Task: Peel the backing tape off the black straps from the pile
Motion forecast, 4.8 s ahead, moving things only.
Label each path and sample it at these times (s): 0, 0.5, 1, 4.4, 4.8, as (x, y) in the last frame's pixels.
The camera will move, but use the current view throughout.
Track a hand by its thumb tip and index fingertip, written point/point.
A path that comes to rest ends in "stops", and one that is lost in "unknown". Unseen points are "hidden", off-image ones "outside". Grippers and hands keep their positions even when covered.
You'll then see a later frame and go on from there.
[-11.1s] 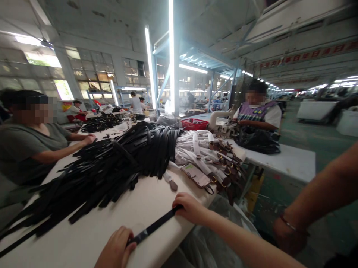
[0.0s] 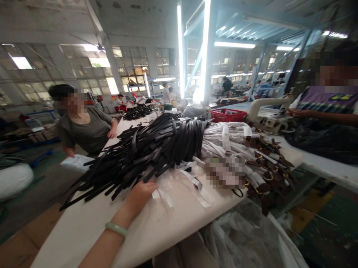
clear plastic strip: (158, 186) hidden hidden outside outside

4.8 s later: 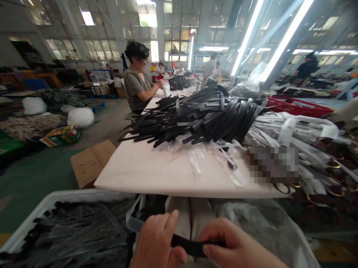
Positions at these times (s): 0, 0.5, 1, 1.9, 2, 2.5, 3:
black strap: (190, 247) (195, 256) (200, 251) (209, 252) (208, 252) (213, 257) (201, 250)
clear plastic strip: (134, 222) (154, 221) (152, 237) (159, 225) (158, 224) (152, 235) (174, 246)
left hand: (189, 263)/(178, 213) (182, 252)/(185, 235) (203, 265)/(196, 243) outside/(208, 227) outside/(207, 217) (197, 235)/(191, 254) (178, 233)/(169, 250)
right hand: (205, 250)/(200, 247) (207, 263)/(206, 266) (197, 264)/(196, 266) (197, 259)/outside (196, 252)/(194, 253) (219, 256)/outside (220, 258)/outside

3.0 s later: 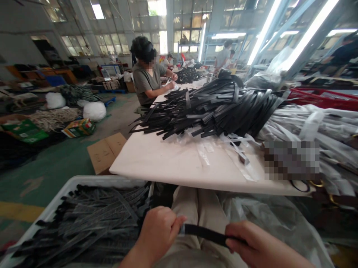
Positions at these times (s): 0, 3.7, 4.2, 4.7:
black strap: hidden hidden (224, 148) (216, 183)

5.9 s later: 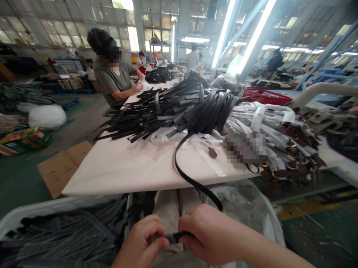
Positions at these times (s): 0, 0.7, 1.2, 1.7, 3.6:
black strap: (193, 182) (183, 185) (181, 163) (173, 196) hidden
clear plastic strip: (167, 237) (88, 205) (142, 192) (138, 210) hidden
left hand: (168, 237)/(165, 246) (131, 192)/(139, 193) (137, 193)/(141, 195) (128, 217)/(133, 215) (123, 183)/(128, 175)
right hand: (183, 241)/(186, 243) (171, 190)/(176, 190) (163, 185)/(169, 184) (160, 211)/(166, 209) (193, 160)/(194, 166)

